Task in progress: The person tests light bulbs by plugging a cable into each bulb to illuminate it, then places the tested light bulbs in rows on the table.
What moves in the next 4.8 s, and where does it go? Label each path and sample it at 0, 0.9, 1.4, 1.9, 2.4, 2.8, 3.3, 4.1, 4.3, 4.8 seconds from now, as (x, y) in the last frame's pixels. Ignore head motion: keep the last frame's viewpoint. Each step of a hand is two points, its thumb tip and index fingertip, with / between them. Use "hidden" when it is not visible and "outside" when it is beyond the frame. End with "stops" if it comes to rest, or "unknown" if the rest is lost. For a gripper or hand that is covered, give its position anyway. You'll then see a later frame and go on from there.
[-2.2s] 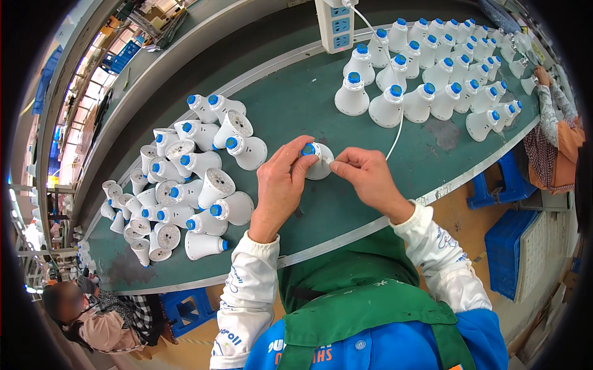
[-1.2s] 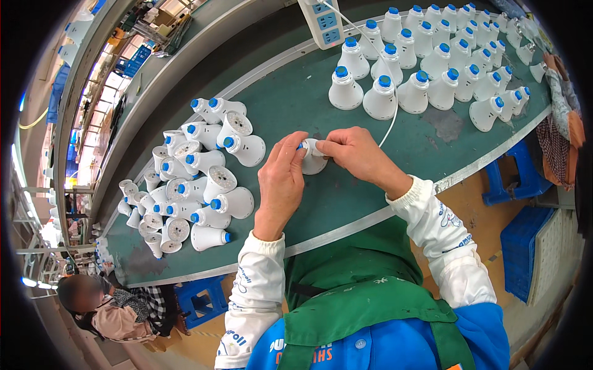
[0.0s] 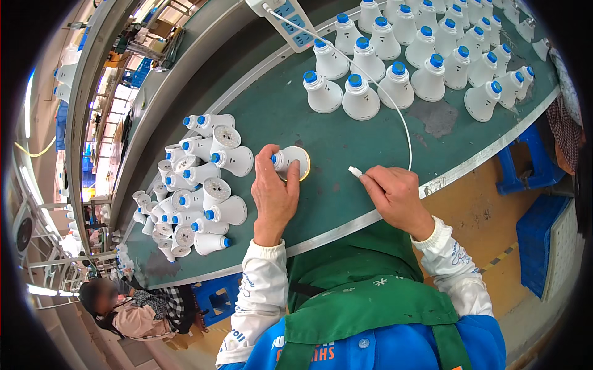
white charging cable: (398, 111) (395, 112) (393, 111) (394, 111) (397, 110) (396, 112) (395, 111) (319, 105) (311, 83) (277, 134)
white bulb with blue cap: (293, 162) (294, 161) (295, 160) (294, 160) (293, 161) (293, 161) (293, 160) (315, 184) (295, 178) (285, 185)
left hand: (293, 164)/(276, 149) (293, 164)/(278, 147) (294, 165)/(277, 146) (297, 165)/(278, 147) (297, 168)/(277, 150) (291, 163)/(276, 147) (295, 170)/(277, 147) (285, 171)/(328, 173) (260, 179)/(299, 165) (253, 197)/(271, 172)
right hand: (362, 177)/(372, 183) (363, 175)/(372, 183) (362, 175)/(373, 181) (362, 175)/(373, 182) (362, 177)/(374, 185) (362, 177)/(374, 185) (362, 176)/(374, 184) (306, 169)/(303, 158) (299, 136)/(310, 121) (280, 198)/(282, 171)

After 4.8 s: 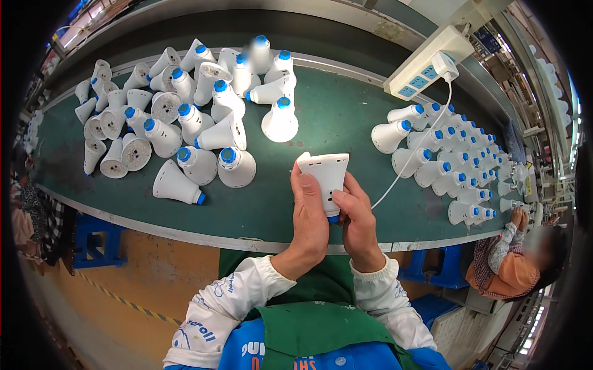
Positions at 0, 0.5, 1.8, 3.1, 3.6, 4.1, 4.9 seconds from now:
white charging cable: (410, 159) (410, 159) (436, 164) (408, 165) (410, 163) (414, 162) (416, 164)
white bulb with blue cap: (326, 182) (331, 190) (381, 104) stops
white bulb with blue cap: (280, 121) (280, 121) (280, 121) (304, 143) stops
left hand: (297, 173)/(306, 159) (304, 183)/(310, 162) (276, 108)/(284, 87) (303, 132)/(304, 120) (306, 134)/(305, 120) (306, 133)/(306, 121) (304, 132)/(309, 125)
right hand: (334, 194)/(326, 167) (341, 205)/(330, 173) (362, 218)/(359, 209) (302, 155)/(295, 170) (306, 156)/(302, 172) (306, 146)/(302, 164) (307, 155)/(304, 164)

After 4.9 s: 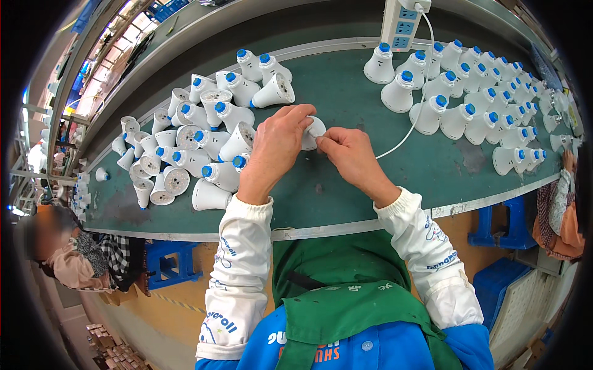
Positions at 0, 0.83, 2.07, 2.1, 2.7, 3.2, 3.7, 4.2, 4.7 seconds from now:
white charging cable: (419, 116) (425, 139) (424, 136) (424, 135) (421, 129) (421, 131) (426, 134) (424, 134) (422, 132)
white bulb with blue cap: (312, 132) (316, 130) (307, 131) (307, 131) (381, 96) (377, 91) stops
white bulb with blue cap: (273, 92) (273, 92) (273, 92) (273, 92) (273, 92) (292, 92) (339, 143) (341, 139) (334, 142)
left hand: (306, 119)/(310, 112) (311, 135)/(312, 113) (301, 135)/(298, 113) (300, 135)/(298, 113) (379, 101)/(381, 71) (286, 106)/(285, 82) (327, 160)/(352, 134) (326, 141)/(340, 111) (337, 139)/(328, 123)
right hand: (318, 139)/(320, 149) (383, 185)/(386, 190) (372, 192)/(379, 197) (372, 192)/(379, 198) (373, 195)/(379, 200) (372, 194)/(376, 196) (377, 164)/(373, 166) (361, 150)/(358, 159) (346, 152)/(345, 161)

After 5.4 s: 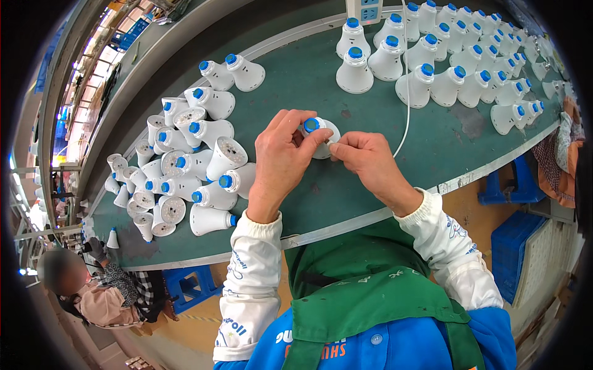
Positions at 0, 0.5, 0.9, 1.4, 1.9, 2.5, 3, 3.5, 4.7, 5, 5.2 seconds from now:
white charging cable: (408, 102) (405, 98) (406, 99) (408, 99) (409, 100) (410, 101) (410, 97) (425, 113) (424, 115) (423, 112) (423, 111)
left hand: (327, 132)/(313, 119) (329, 133)/(315, 118) (331, 132)/(316, 118) (328, 131)/(314, 116) (328, 129)/(313, 117) (323, 128)/(317, 115) (323, 126)/(318, 114) (322, 139)/(314, 115) (317, 141)/(307, 119) stops
right hand: (330, 145)/(333, 158) (337, 142)/(333, 154) (333, 148)/(332, 158) (333, 143)/(337, 155) (327, 139)/(329, 150) (335, 140)/(338, 155) (330, 142)/(333, 154) (383, 166)/(390, 175) (381, 174)/(390, 182) unknown

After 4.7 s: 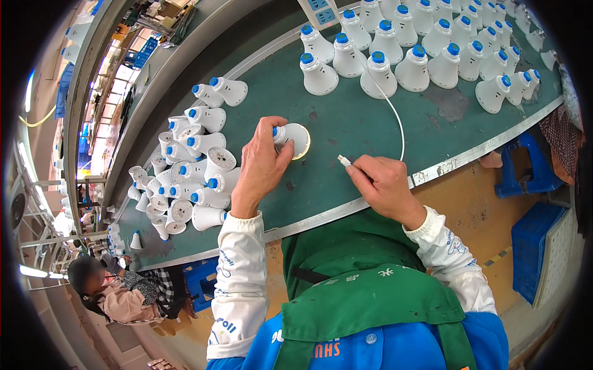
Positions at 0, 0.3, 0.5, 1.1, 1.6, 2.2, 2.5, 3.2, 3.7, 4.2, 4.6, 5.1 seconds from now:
white charging cable: (390, 105) (389, 102) (388, 100) (388, 104) (375, 85) (368, 93) (366, 81) (363, 84) (360, 77) (366, 81) (368, 86) (389, 100)
white bulb with blue cap: (292, 140) (292, 140) (291, 139) (349, 92) stops
white bulb with blue cap: (225, 182) (225, 182) (225, 182) (225, 182) (235, 183) (281, 155) (284, 153) (283, 152) (282, 152) (285, 154) (288, 149) (289, 151)
left hand: (290, 143)/(280, 125) (291, 145)/(279, 126) (291, 145)/(279, 126) (349, 98)/(337, 70) (233, 189)/(221, 173) (274, 170)/(277, 144) (278, 155)/(277, 137) (277, 153)/(279, 134) (280, 154)/(279, 138) (280, 157)/(281, 135) (291, 158)/(278, 133) (288, 156)/(275, 136)

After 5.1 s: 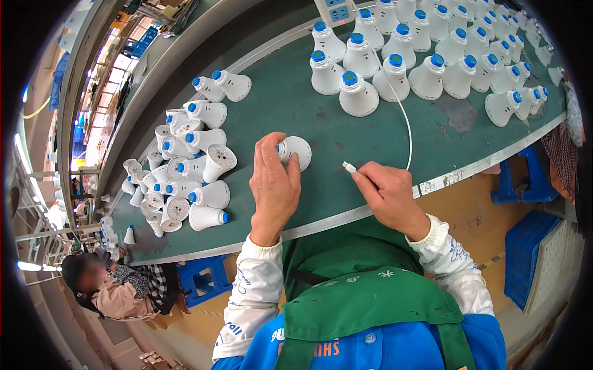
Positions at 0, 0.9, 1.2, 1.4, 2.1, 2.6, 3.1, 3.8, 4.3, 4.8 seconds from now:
white charging cable: (401, 106) (401, 107) (402, 109) (402, 108) (405, 117) (418, 107) (372, 129) (382, 110) (389, 110) (396, 122)
white bulb with blue cap: (295, 153) (293, 154) (293, 153) (292, 153) (314, 150) (445, 114) stops
white bulb with blue cap: hidden hidden hidden hidden hidden hidden hidden (287, 148) (319, 146) (310, 144)
left hand: (292, 158)/(280, 136) (288, 159)/(274, 140) (289, 160)/(274, 140) (287, 159)/(273, 140) (310, 160)/(298, 134) (432, 126)/(433, 87) (227, 156)/(206, 142) (288, 160)/(281, 127) (324, 140)/(333, 123) unknown
right hand: (355, 174)/(364, 182) (353, 182)/(367, 187) (353, 182)/(367, 189) (353, 183)/(367, 190) (353, 214)/(364, 212) (337, 281)/(356, 274) (289, 242)/(317, 239) (312, 183)/(331, 185) (331, 159)/(340, 161) (338, 169)/(342, 170)

